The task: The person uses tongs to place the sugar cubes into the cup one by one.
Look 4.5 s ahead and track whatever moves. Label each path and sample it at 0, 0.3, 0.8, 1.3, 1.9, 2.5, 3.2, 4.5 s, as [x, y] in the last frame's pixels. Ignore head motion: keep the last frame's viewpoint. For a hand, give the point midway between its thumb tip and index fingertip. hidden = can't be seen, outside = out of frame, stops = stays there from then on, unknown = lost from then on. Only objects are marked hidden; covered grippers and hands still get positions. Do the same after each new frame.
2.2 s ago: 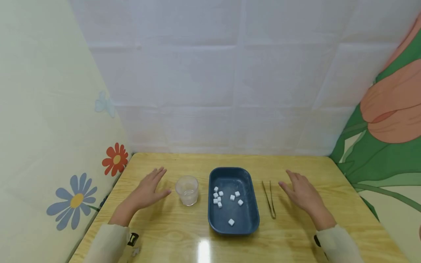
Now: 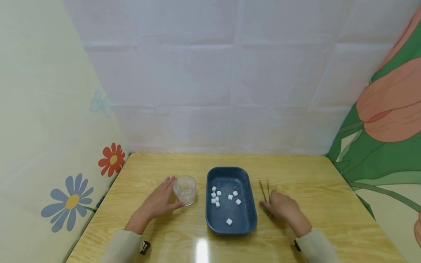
metal tongs: [267, 199] [266, 198] [267, 198] [267, 196] [272, 188] [272, 180] [264, 180] [251, 189]
right hand: [269, 206] [268, 205] [268, 205] [273, 205] [277, 197] [277, 187] [269, 185] [257, 194]

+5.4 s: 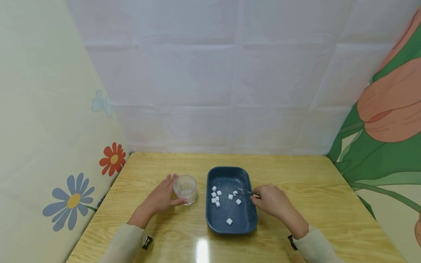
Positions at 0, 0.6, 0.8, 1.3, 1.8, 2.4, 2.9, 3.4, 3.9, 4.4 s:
metal tongs: [249, 193] [248, 193] [248, 193] [247, 193] [247, 192] [245, 190] [238, 186] [225, 182] [211, 182] [201, 185]
white sugar cube: [236, 192] [235, 193] [235, 193] [235, 193] [236, 191] [233, 187] [227, 183] [212, 181] [200, 181] [190, 184]
right hand: [254, 200] [252, 199] [252, 199] [252, 200] [252, 200] [249, 196] [243, 192] [228, 190] [215, 188] [205, 190]

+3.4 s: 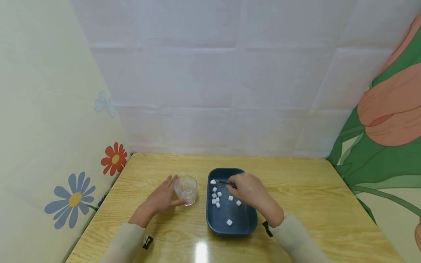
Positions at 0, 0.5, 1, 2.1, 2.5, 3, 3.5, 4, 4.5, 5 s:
metal tongs: [226, 183] [212, 182] [202, 185] [192, 190] [192, 191] [191, 190] [193, 187] [204, 178] [219, 176] [230, 178]
white sugar cube: [213, 182] [201, 181] [191, 184] [182, 190] [182, 191] hidden hidden hidden hidden hidden
right hand: [229, 191] [215, 188] [205, 190] [195, 195] [195, 196] [195, 196] [196, 192] [206, 183] [223, 182] [235, 184]

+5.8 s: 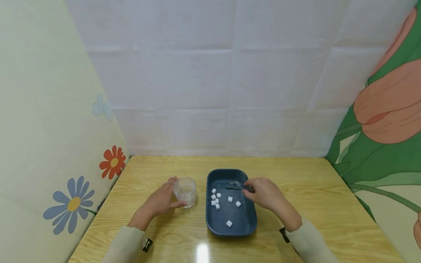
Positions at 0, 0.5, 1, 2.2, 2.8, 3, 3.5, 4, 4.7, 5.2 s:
metal tongs: [240, 187] [243, 193] [242, 198] [242, 199] [242, 198] [242, 197] [240, 193] [236, 190] [229, 186] [223, 183]
white sugar cube: [230, 199] [230, 199] [230, 199] [231, 198] [232, 197] [231, 195] [228, 191] [225, 188] [217, 184] [212, 182]
right hand: [246, 192] [248, 198] [247, 202] [247, 204] [246, 202] [246, 201] [243, 198] [239, 194] [232, 191] [226, 189]

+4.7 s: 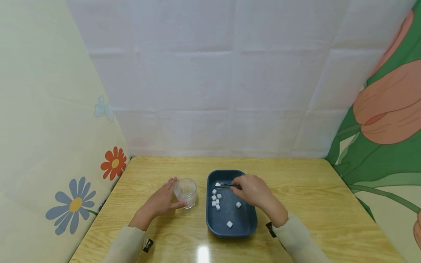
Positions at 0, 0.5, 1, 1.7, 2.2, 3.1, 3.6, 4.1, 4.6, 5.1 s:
metal tongs: [230, 186] [224, 184] [216, 183] [205, 185] [196, 189] [192, 191] [191, 192] [191, 192] [191, 191] [196, 188]
white sugar cube: [218, 185] [212, 183] [204, 183] [194, 185] [186, 188] [182, 192] [181, 193] hidden hidden hidden
right hand: [233, 191] [226, 189] [219, 189] [208, 190] [199, 193] [194, 196] [193, 198] [194, 198] [194, 197] [199, 192]

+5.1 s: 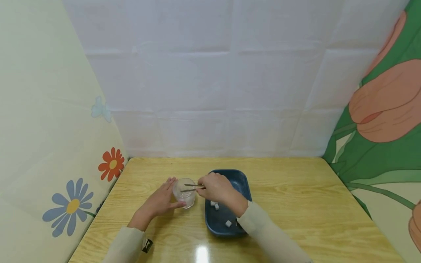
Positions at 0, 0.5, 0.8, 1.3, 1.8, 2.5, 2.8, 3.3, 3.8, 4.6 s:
metal tongs: [195, 188] [207, 178] [214, 176] [222, 179] [223, 183] [222, 187] [222, 189] [222, 191] [222, 190] [224, 181]
white sugar cube: hidden [213, 191] [213, 191] [213, 191] [213, 191] [213, 191] [213, 191] [213, 191] [212, 189] [213, 181]
right hand: [198, 192] [209, 183] [217, 181] [226, 184] [227, 187] [226, 192] [226, 193] [225, 195] [225, 194] [226, 187]

